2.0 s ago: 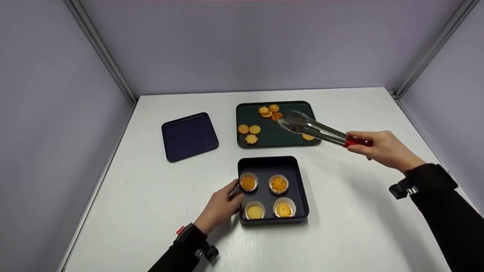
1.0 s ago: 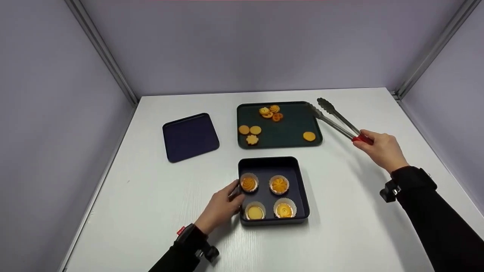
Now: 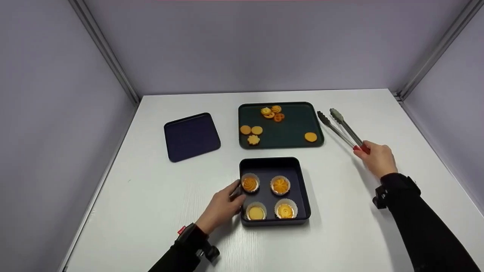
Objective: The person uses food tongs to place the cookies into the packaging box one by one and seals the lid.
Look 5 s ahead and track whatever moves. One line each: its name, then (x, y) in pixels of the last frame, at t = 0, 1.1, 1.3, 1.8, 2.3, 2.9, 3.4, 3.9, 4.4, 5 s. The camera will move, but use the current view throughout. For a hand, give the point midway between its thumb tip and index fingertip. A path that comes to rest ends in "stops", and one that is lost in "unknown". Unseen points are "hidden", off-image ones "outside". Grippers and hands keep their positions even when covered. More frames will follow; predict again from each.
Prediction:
left hand: (242, 188) (242, 187) (242, 188) (241, 188) (241, 187) (241, 188) (242, 187) (242, 187) (223, 169) (186, 143)
right hand: (358, 149) (354, 160) (354, 160) (355, 161) (356, 155) (360, 142) (348, 140) (330, 142) (322, 144) (316, 147)

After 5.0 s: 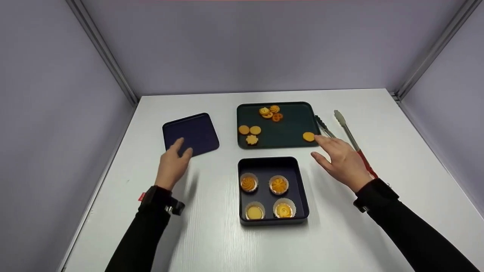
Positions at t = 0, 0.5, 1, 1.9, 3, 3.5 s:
dark blue square tin lid: (191, 137) (191, 137) (191, 137) (192, 145) (206, 139) (219, 123)
left hand: (185, 143) (172, 146) (182, 156) (185, 168) (190, 152) (196, 142)

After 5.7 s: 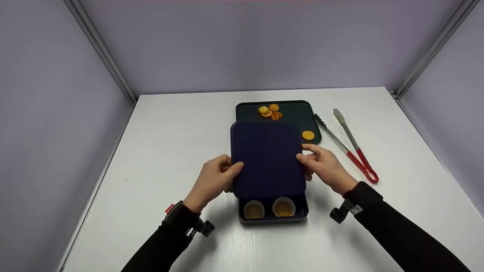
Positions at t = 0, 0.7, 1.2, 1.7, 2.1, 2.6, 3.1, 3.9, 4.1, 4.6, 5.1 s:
dark blue square tin lid: (268, 159) (270, 178) (271, 182) (271, 184) (272, 187) stops
left hand: (237, 170) (245, 176) (244, 177) (243, 177) (240, 183) (243, 184) (239, 176) (242, 160) stops
right hand: (296, 152) (295, 172) (295, 174) (295, 174) (296, 177) (296, 179) (297, 172) (278, 214) stops

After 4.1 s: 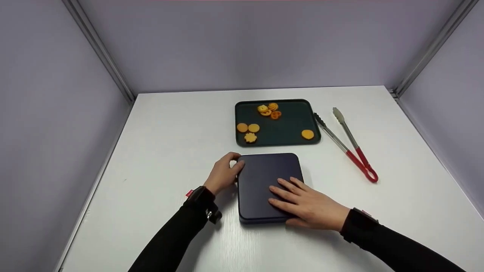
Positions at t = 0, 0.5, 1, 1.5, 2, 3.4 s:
right hand: (277, 212) (278, 213) (277, 214) (278, 214) (281, 190) (279, 179)

